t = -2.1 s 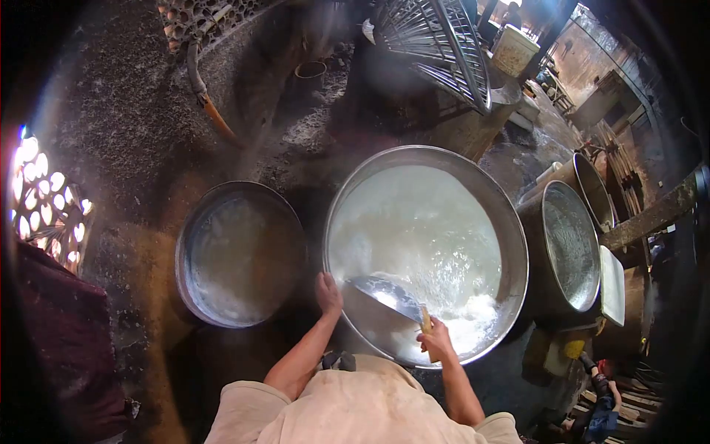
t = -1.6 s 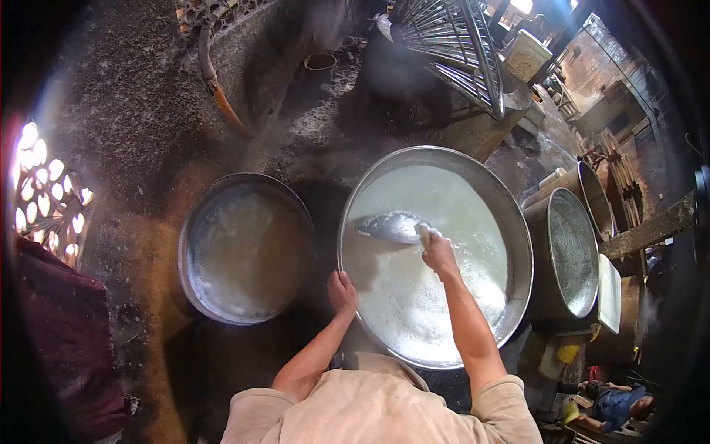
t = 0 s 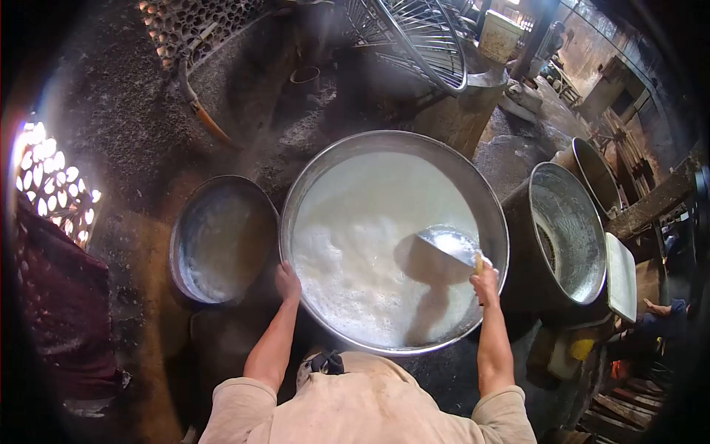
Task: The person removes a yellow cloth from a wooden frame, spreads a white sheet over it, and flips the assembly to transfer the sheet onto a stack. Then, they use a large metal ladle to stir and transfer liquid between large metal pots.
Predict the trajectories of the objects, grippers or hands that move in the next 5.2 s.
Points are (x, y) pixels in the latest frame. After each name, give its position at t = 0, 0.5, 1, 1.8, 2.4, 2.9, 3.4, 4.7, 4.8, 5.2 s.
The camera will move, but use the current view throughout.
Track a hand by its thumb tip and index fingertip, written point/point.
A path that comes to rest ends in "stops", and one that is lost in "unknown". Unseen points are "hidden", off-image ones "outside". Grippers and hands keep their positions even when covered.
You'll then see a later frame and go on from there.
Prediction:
large metal ladle with wooden handle: (451, 245) (392, 274) (345, 281) (345, 246) (411, 302) (466, 258) (418, 267) (340, 225) (343, 240) (380, 287)
right hand: (476, 275)/(480, 262) (414, 301)/(419, 291) (371, 320)/(380, 302) (377, 257)/(379, 247) (436, 320)/(438, 305) (501, 289)/(503, 273) (441, 293)/(446, 282) (368, 242)/(372, 229) (374, 255)/(377, 243) (404, 303)/(409, 295)

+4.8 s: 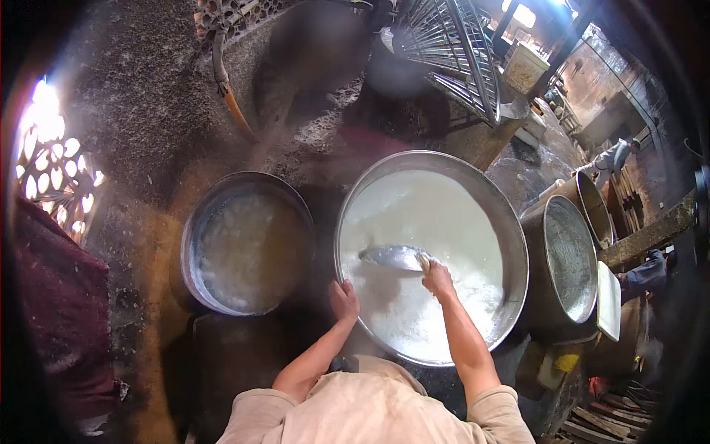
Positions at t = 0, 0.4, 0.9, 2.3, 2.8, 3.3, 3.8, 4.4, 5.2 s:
large metal ladle with wooden handle: (395, 258) (422, 303) (475, 328) (399, 310) (397, 229) (415, 289) (464, 328) (484, 270) (407, 309)
right hand: (426, 275)/(428, 263) (446, 319)/(448, 311) (509, 345)/(509, 330) (428, 345)/(436, 325) (433, 258)/(435, 241) (443, 302)/(443, 294) (494, 343)/(493, 332) (500, 298)/(502, 289) (432, 339)/(435, 328)

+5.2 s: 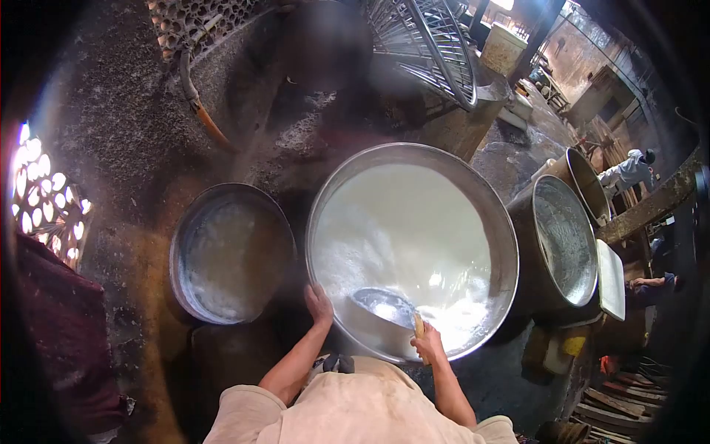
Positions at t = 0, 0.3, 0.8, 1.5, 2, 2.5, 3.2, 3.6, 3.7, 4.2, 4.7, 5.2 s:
large metal ladle with wooden handle: (387, 307) (383, 298) (370, 247) (426, 315) (482, 298) (442, 278) (380, 310) (370, 241) (365, 231) (394, 286) (439, 322) (487, 259)
right hand: (415, 337)/(419, 325) (423, 332)/(426, 311) (405, 263)/(405, 249) (451, 330)/(451, 319) (518, 321)/(517, 300) (465, 302)/(466, 293) (414, 342)/(419, 327) (417, 272)/(418, 252) (409, 256)/(408, 237) (424, 298)/(423, 289) (473, 335)/(472, 323) (510, 291)/(513, 275)

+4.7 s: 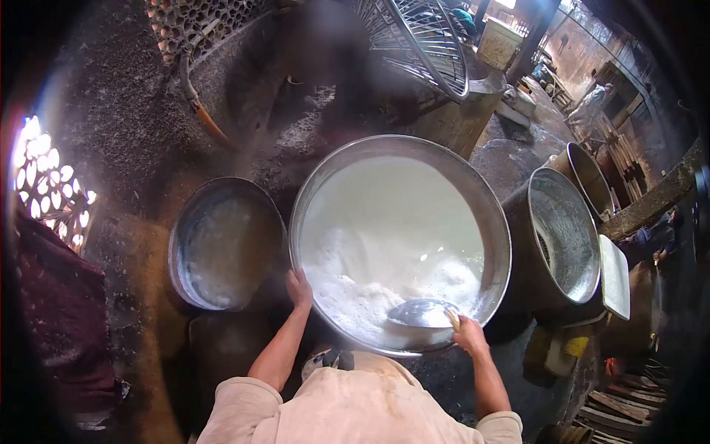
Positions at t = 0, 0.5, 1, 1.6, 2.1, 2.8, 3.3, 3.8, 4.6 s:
large metal ladle with wooden handle: (424, 313) (473, 248) (416, 274) (360, 299) (347, 217) (392, 289) (443, 313) (457, 251) (368, 297)
right hand: (459, 328)/(458, 315) (498, 282)/(502, 265) (441, 299)/(443, 288) (392, 329)/(397, 315) (387, 247)/(390, 225) (418, 304)/(420, 294) (482, 330)/(480, 314) (479, 278)/(481, 269) (395, 328)/(400, 317)

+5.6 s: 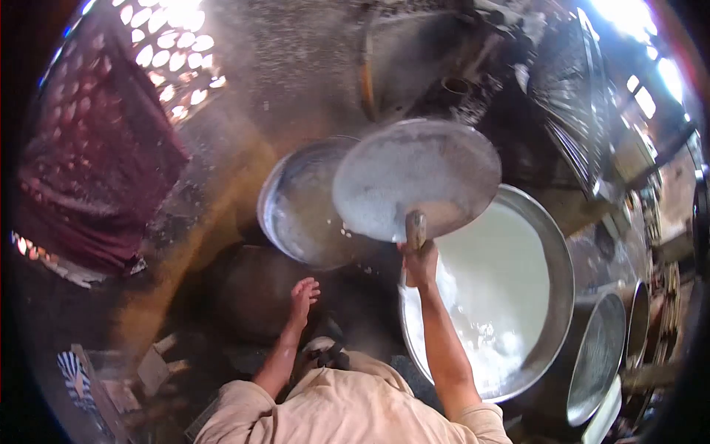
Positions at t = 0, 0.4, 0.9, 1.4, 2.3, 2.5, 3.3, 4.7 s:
large metal ladle with wooden handle: (416, 183) (349, 184) (348, 212) (309, 209) (461, 268) (484, 298) (473, 310) (317, 229)
left hand: (309, 280)/(312, 276) (258, 270)/(261, 270) (247, 263)/(251, 266) (245, 264)/(248, 267) (356, 253)/(358, 249) (388, 269)/(387, 261) (395, 278)/(392, 272) (243, 276)/(244, 277)
right hand: (401, 243)/(403, 247) (359, 225)/(367, 225) (348, 241)/(351, 247) (314, 244)/(316, 246) (458, 328)/(462, 329) (470, 347)/(473, 351) (436, 333)/(437, 337) (327, 259)/(329, 260)

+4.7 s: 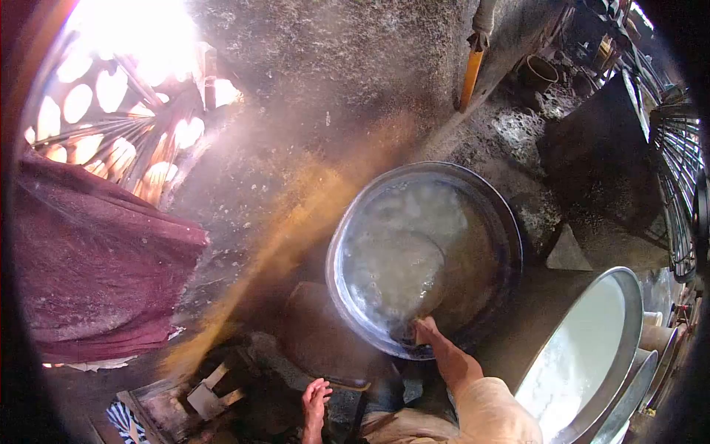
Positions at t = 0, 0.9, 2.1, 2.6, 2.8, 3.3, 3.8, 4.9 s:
large metal ladle with wooden handle: (399, 276) (503, 339) (552, 394) (563, 363) (522, 301) (456, 245) (402, 274) (564, 387)
left hand: (322, 384)/(321, 377) (385, 375)/(389, 365) (503, 407)/(502, 394) (452, 404)/(447, 389) (406, 388)/(404, 376) (335, 381)/(334, 373) (325, 386)/(323, 379) (495, 394)/(496, 380)
right hand: (413, 318)/(414, 319) (511, 399)/(515, 394) (515, 408)/(515, 410) (520, 409)/(520, 412) (496, 368)/(497, 368) (467, 293)/(475, 288) (409, 320)/(410, 323) (541, 433)/(542, 433)

